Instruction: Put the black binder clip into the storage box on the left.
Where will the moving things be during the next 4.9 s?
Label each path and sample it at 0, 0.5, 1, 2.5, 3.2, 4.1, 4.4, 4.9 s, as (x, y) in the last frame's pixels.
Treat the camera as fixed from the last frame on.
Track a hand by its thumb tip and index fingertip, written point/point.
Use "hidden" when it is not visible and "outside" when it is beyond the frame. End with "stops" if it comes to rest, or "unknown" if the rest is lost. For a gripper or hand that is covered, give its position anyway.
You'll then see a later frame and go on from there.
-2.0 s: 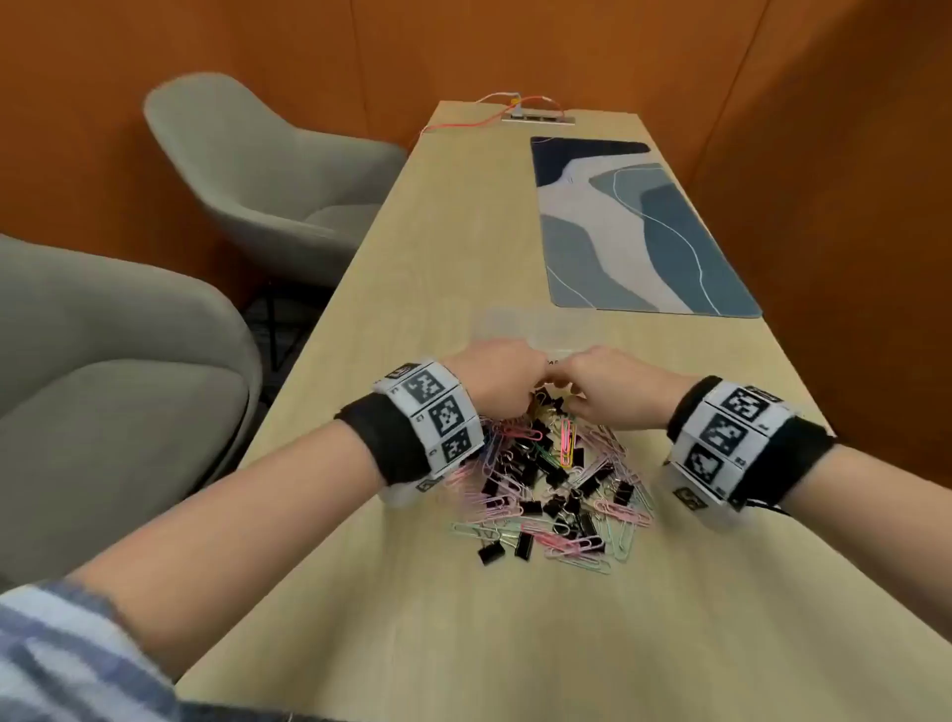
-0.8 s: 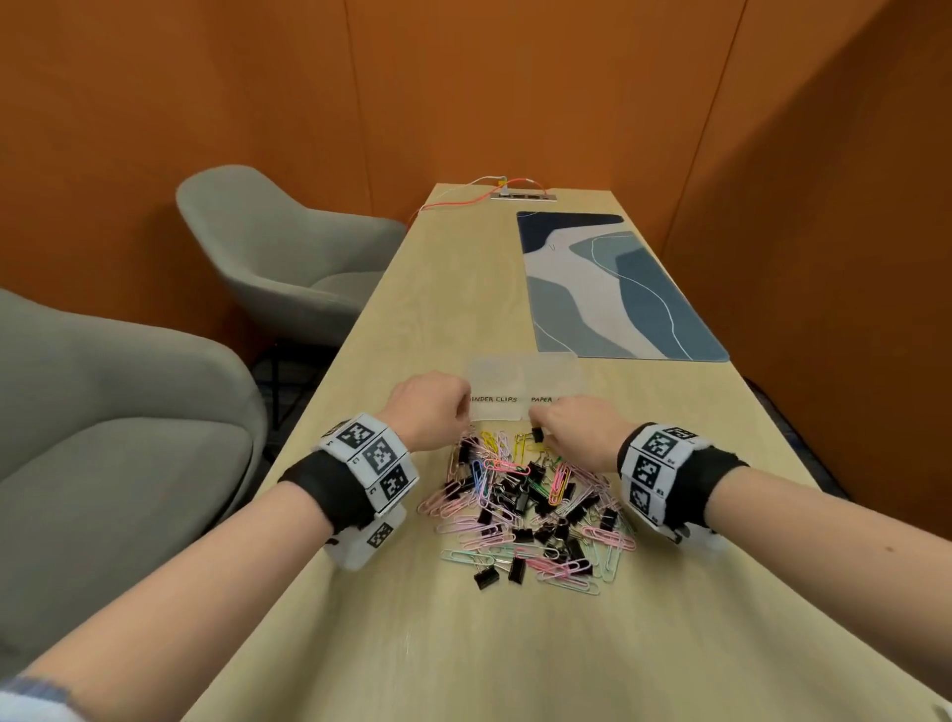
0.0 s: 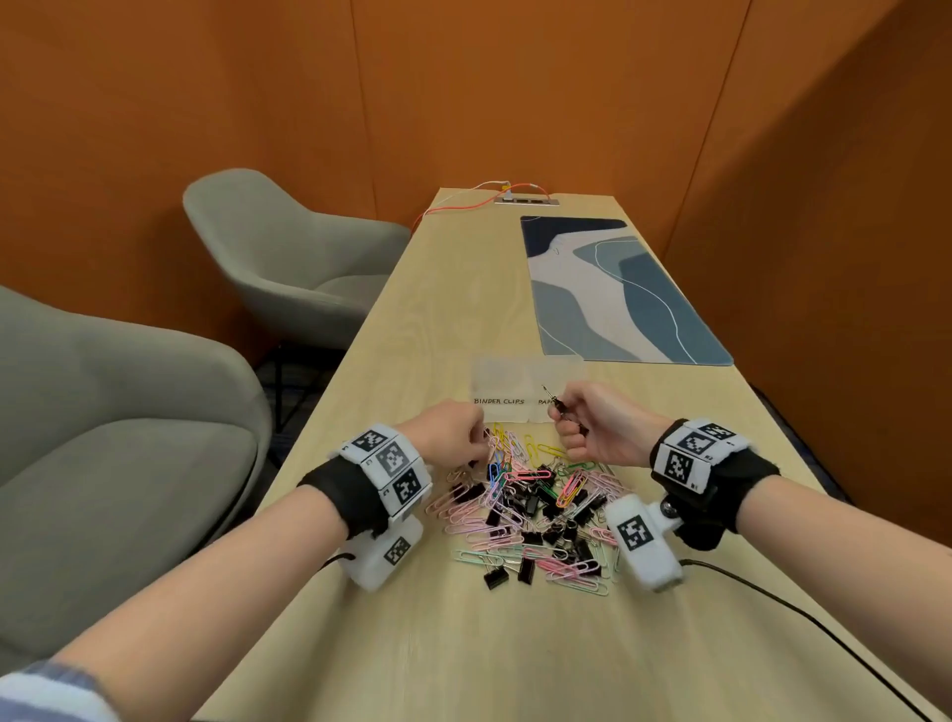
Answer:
black binder clip: (559, 405) (526, 347) (514, 372) hidden hidden hidden hidden hidden
left hand: (487, 443)/(476, 442) (494, 349)/(494, 354) (484, 351)/(488, 364) (512, 428)/(511, 415) (485, 425)/(485, 428) (477, 448)/(458, 450) (481, 420)/(459, 443) (482, 436)/(484, 457)
right hand: (561, 407)/(559, 414) (532, 345)/(526, 352) (505, 366)/(510, 367) (559, 461)/(539, 451) (538, 495)/(535, 473) (555, 454)/(552, 471) (533, 439)/(555, 467) (534, 478)/(535, 469)

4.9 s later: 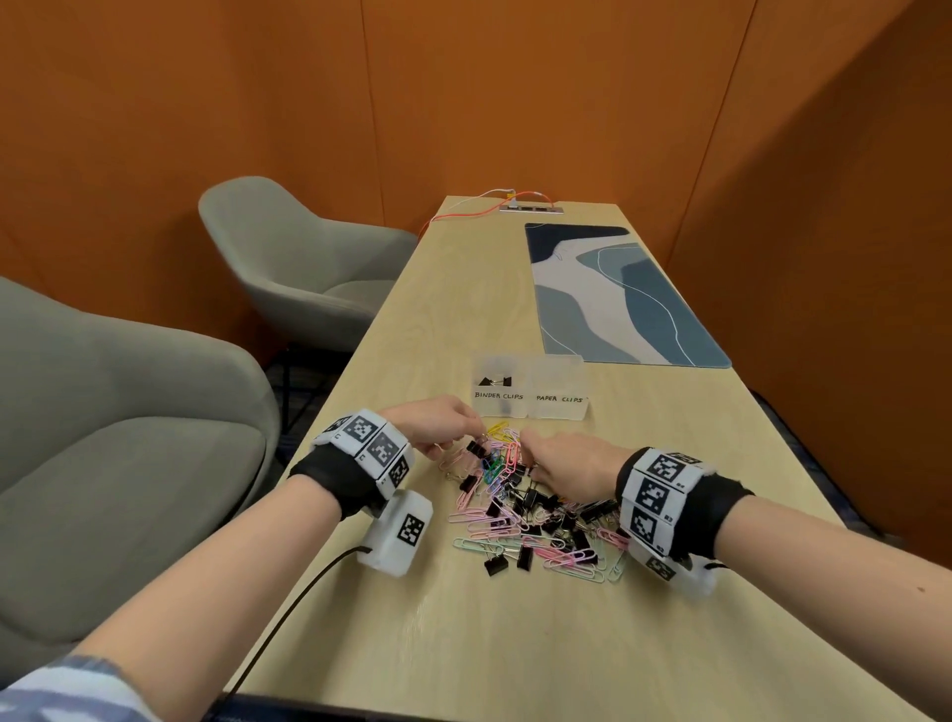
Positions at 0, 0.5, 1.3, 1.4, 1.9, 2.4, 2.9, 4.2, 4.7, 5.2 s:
left hand: (484, 430)/(486, 450) (486, 413)/(477, 423) (475, 426)/(476, 430) (477, 420)/(479, 424) (479, 433)/(492, 423) (483, 355)/(495, 359) (504, 356)/(512, 365) (450, 447)/(469, 459) (464, 487)/(456, 461) (480, 440)/(470, 435)
right hand: (535, 471)/(536, 463) (543, 437)/(549, 432) (520, 369)/(496, 370) (509, 424)/(490, 414) (503, 437)/(502, 436) (516, 474)/(515, 458) (511, 479)/(517, 456) (542, 452)/(527, 463) (525, 480)/(526, 468) (534, 473)/(526, 461)

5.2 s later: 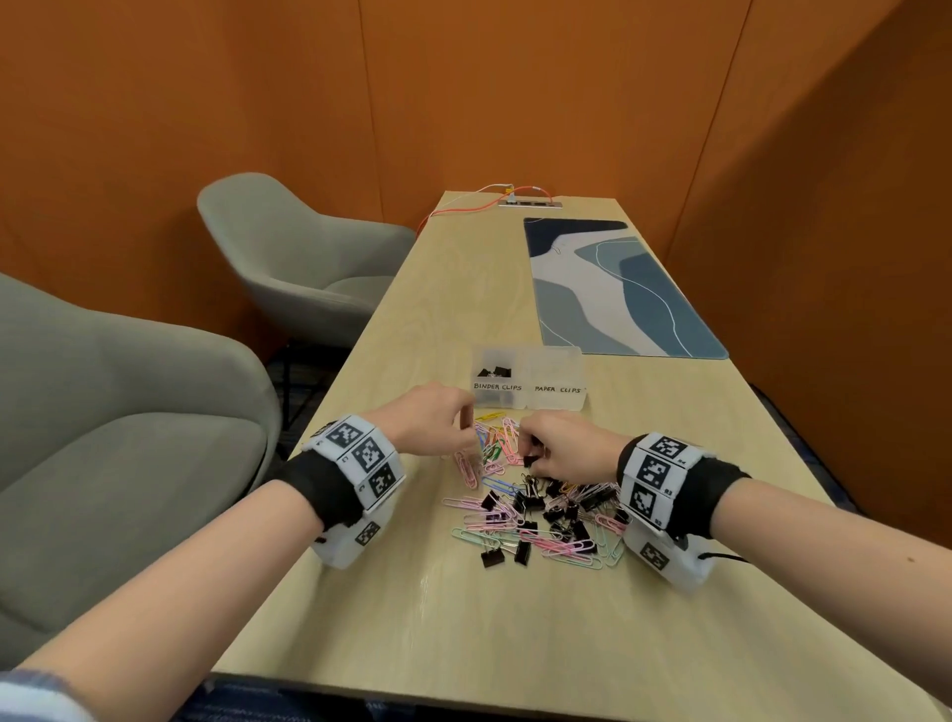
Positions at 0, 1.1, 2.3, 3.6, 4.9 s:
black binder clip: (531, 460) (525, 348) hidden hidden hidden
black binder clip: hidden hidden (523, 475) (515, 377) hidden
left hand: (479, 429)/(469, 426) (483, 370)/(482, 376) (516, 459)/(532, 461) (508, 375)/(511, 366) (509, 474)/(518, 468)
right hand: (533, 462)/(525, 450) (533, 351)/(518, 356) (557, 442)/(547, 448) (554, 404)/(558, 402) (537, 483)/(528, 480)

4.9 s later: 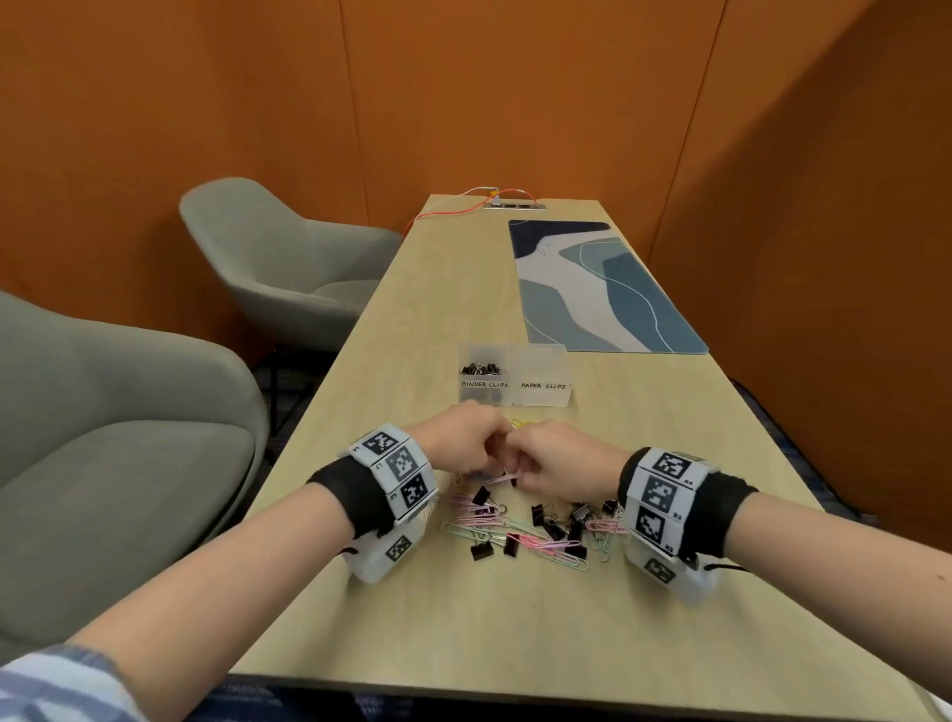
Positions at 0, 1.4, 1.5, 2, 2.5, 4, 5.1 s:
black binder clip: hidden (530, 416) (515, 372) hidden hidden hidden hidden
black binder clip: (480, 496) (467, 500) (464, 494) (494, 361) hidden hidden hidden
left hand: (496, 469)/(506, 463) (479, 489)/(477, 485) (477, 485)/(474, 479) (485, 360)/(477, 357) (542, 397)/(551, 398) (552, 453)/(557, 442) (518, 405)/(535, 393)
right hand: (524, 477)/(515, 474) (538, 413)/(527, 406) (531, 371)/(518, 359) (537, 364)/(514, 357) (585, 492)/(587, 475) (598, 485)/(571, 490) (583, 495)/(556, 498)

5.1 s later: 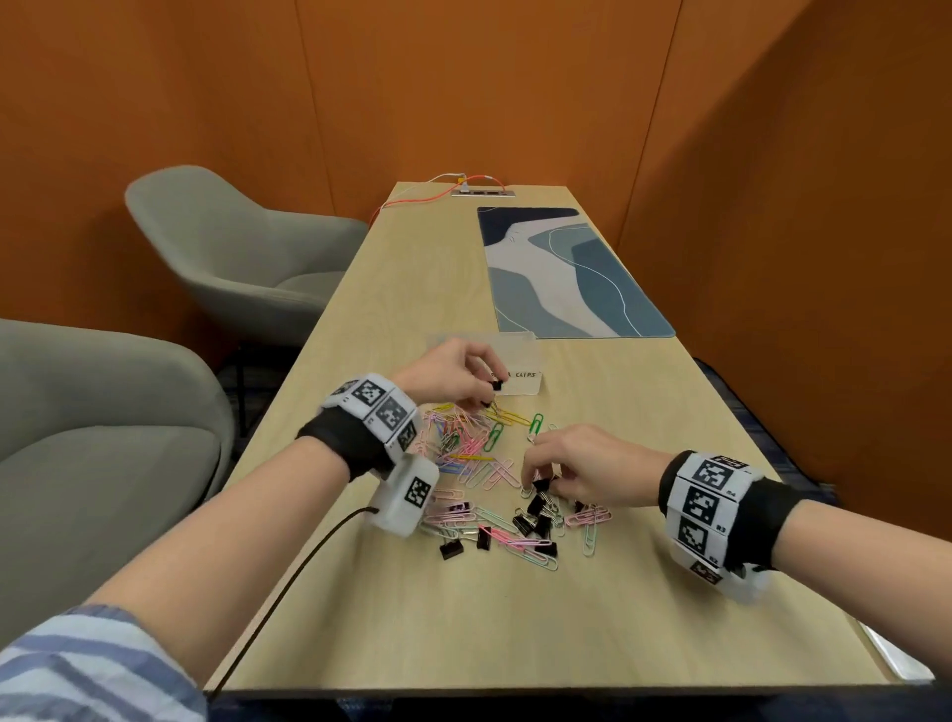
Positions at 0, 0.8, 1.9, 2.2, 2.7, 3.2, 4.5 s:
black binder clip: (543, 484) (460, 342) hidden hidden hidden hidden hidden
black binder clip: hidden (447, 496) (447, 496) (447, 496) (451, 473) (471, 483) (515, 398)
left hand: (487, 395)/(503, 382) (434, 415)/(444, 417) (456, 446)/(462, 439) (435, 461)/(448, 442) (449, 463)/(463, 465) (469, 470)/(479, 470) (504, 411)/(516, 402)
right hand: (554, 483)/(527, 487) (469, 338)/(456, 330) (534, 503)/(522, 494) (533, 493)/(516, 486) (520, 518)/(486, 512) (525, 500)/(513, 500) (537, 374)/(539, 357)

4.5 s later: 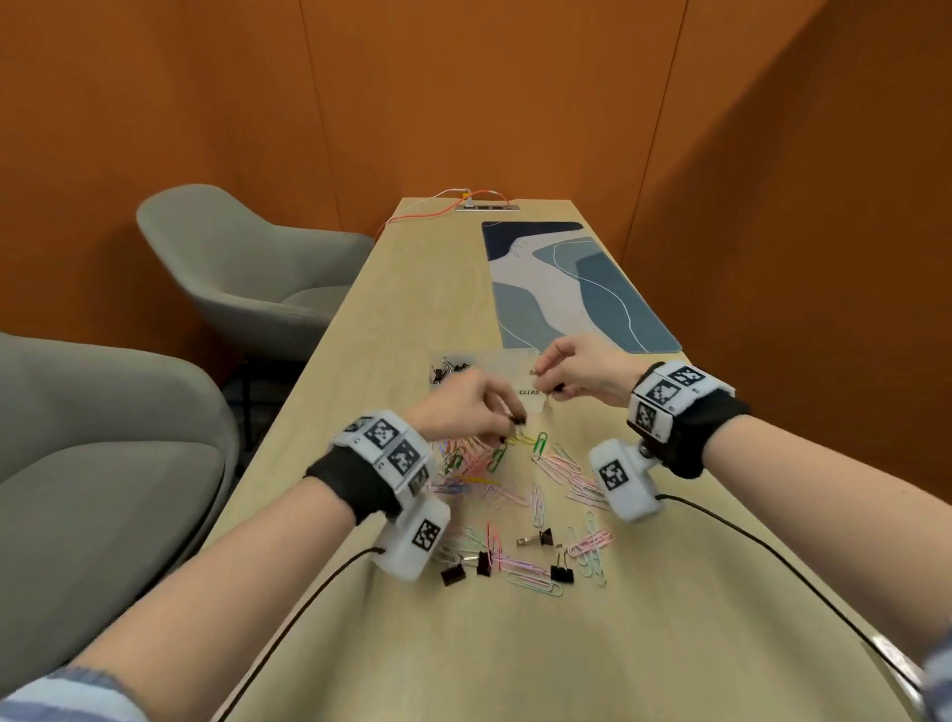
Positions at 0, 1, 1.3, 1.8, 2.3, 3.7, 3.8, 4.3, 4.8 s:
black binder clip: (483, 564) (483, 564) (484, 559) (485, 556) (488, 557) (505, 517) (496, 516) (510, 513) (504, 509)
black binder clip: (562, 575) (562, 575) (562, 575) (543, 545) (524, 470) (465, 353) hidden hidden hidden
left hand: (508, 430)/(520, 421) (467, 591)/(454, 548) (456, 558)/(469, 540) (465, 527)/(482, 515) (479, 539)/(491, 536) (498, 501)/(508, 501) (487, 499)/(501, 496) (511, 523)/(515, 492) (493, 496)/(502, 474)
right hand: (541, 392)/(542, 376) (537, 555)/(529, 535) (553, 547)/(527, 530) (544, 554)/(532, 530) (528, 483)/(520, 464) (471, 359)/(466, 349) (460, 357)/(457, 343) (520, 531)/(524, 503) (540, 480)/(540, 491)

